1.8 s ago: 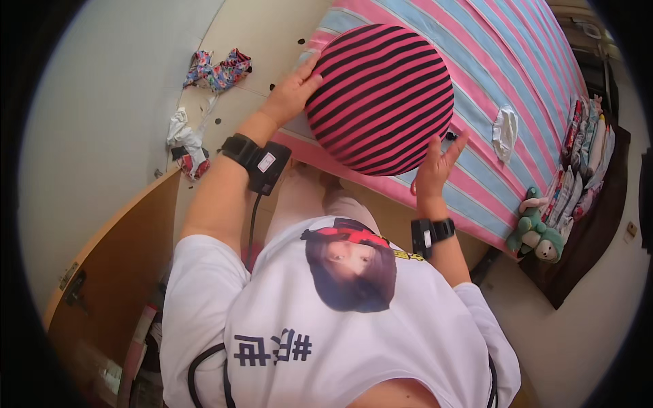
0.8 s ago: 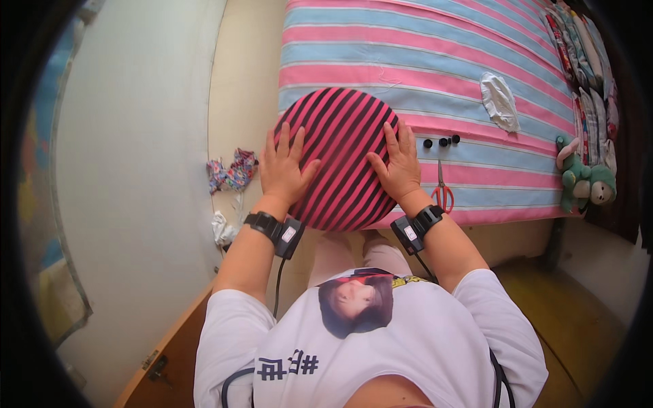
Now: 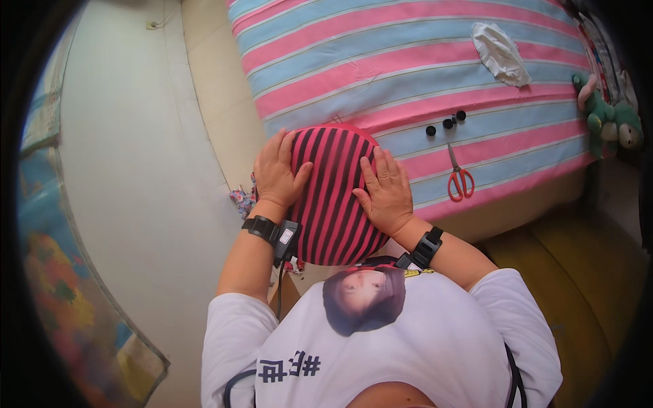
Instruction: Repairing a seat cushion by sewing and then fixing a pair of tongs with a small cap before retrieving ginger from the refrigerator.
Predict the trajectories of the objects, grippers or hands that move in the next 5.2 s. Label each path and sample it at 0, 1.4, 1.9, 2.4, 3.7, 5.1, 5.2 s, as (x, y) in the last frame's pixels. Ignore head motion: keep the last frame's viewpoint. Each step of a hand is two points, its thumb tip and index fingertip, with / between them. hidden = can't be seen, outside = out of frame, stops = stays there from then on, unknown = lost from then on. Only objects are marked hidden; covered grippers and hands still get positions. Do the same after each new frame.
round red cushion stool with striped top: (333, 192) (325, 194) (332, 198) (344, 189) (353, 222) (357, 244) (355, 239)
left hand: (313, 163)/(295, 133) (275, 197)/(255, 178) (263, 212)/(283, 202) (274, 212)/(298, 199) (302, 254)/(319, 238) (301, 257)/(293, 235) (299, 258)/(291, 235)
right hand: (361, 190)/(369, 157) (373, 155)/(362, 140) (399, 161)/(382, 161) (418, 174)/(401, 174) (420, 189)/(406, 182) (413, 224)/(414, 188) (413, 222)/(414, 186)

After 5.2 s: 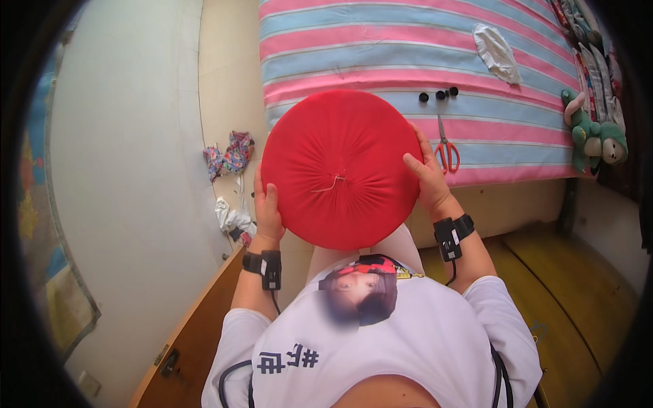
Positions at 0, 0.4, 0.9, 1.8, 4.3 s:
small black cap: (423, 97) (423, 97) (423, 97) (417, 132) (398, 118)
left hand: (273, 183)/(268, 162) (342, 177)/(328, 141) (354, 186)/(353, 157) (368, 159)/(358, 124) unknown
right hand: (406, 156)/(410, 125) (402, 152)/(414, 128) (419, 114)/(432, 104) (420, 135)/(414, 128) (396, 125)/(396, 109)

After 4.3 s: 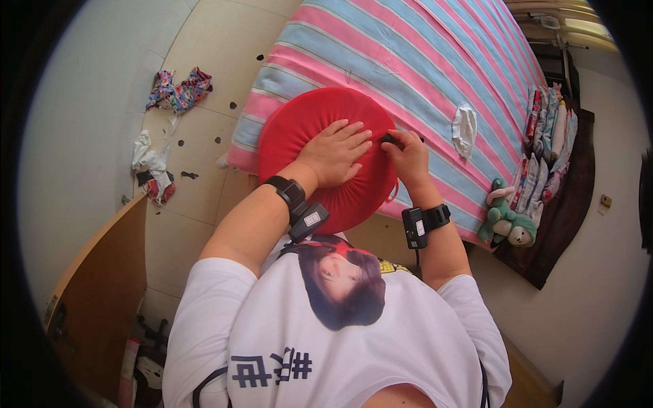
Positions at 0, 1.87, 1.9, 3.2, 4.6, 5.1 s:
small black cap: (389, 140) (322, 124) (321, 124) (310, 133) (341, 141) (348, 170)
right hand: (389, 145)/(393, 133) (319, 131)/(325, 116) (319, 130)/(324, 117) (312, 138)/(309, 121) (341, 146)/(343, 132) (355, 176)/(355, 164)

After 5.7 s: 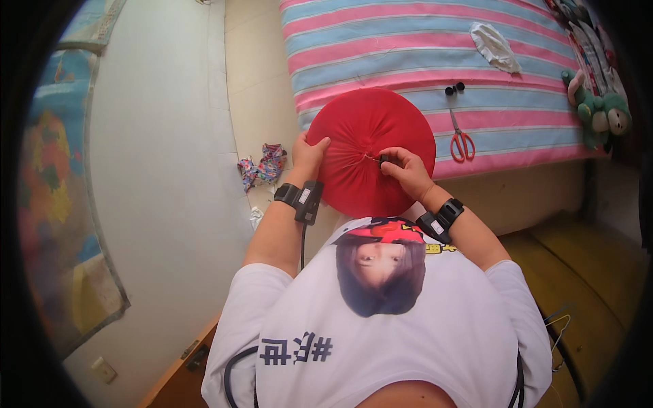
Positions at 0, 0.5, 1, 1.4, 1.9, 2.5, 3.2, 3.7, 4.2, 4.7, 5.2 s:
left hand: (331, 139)/(320, 130) (332, 149)/(318, 129) (346, 156)/(340, 127) (348, 158)/(342, 129) (347, 163)/(342, 133) (354, 143)/(349, 115) (355, 146)/(354, 116) (371, 136)/(370, 110) (373, 137)/(374, 108) (386, 137)/(394, 117) (390, 138)/(395, 112)

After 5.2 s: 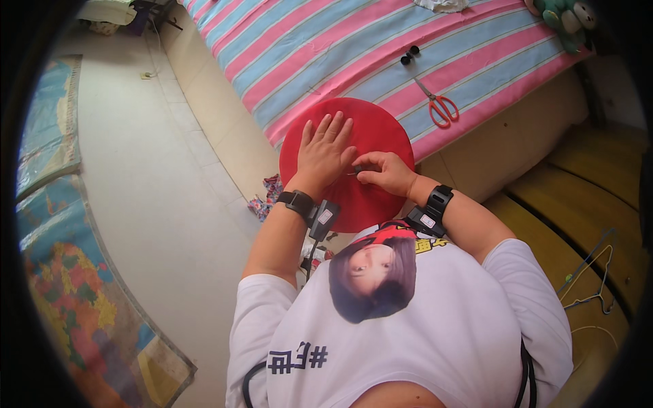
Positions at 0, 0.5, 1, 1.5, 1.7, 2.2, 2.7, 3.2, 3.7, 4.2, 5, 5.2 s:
small black cap: (358, 169) (395, 173) (402, 172) stops
left hand: (356, 146)/(350, 118) (364, 143)/(356, 113) (374, 151)/(369, 122) (382, 165)/(388, 138) (384, 167)/(387, 136) (391, 191)/(394, 159) (383, 211)/(396, 186) (370, 225)/(381, 203) (337, 236)/(347, 219) (330, 231)/(342, 219) (331, 228)/(342, 211) (332, 228)/(342, 210)
right hand: (362, 177)/(356, 166) (397, 177)/(392, 166) (410, 171)/(401, 166) (412, 169)/(402, 165) stops

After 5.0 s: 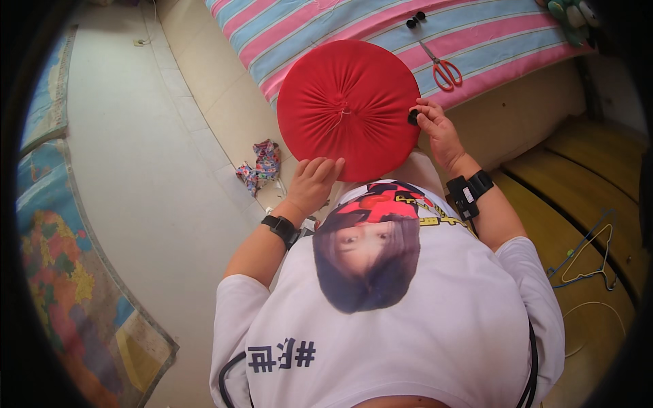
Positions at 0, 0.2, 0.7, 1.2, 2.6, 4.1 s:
round red cushion stool with striped top: (349, 111) (349, 110) (348, 111) (352, 108) (345, 112) (348, 125)
small black cap: (413, 117) (414, 116) (370, 139) (355, 153) (347, 155) (335, 182)
left hand: (331, 179)/(345, 159) (332, 178)/(344, 157) (324, 156)/(286, 137) (343, 153)/(308, 135) (351, 163)/(339, 148) (345, 178)/(328, 176)
right hand: (422, 114)/(414, 110) (422, 114)/(414, 110) (376, 142)/(371, 128) (362, 156)/(349, 143) (356, 158)/(346, 143) (408, 65)/(409, 67)

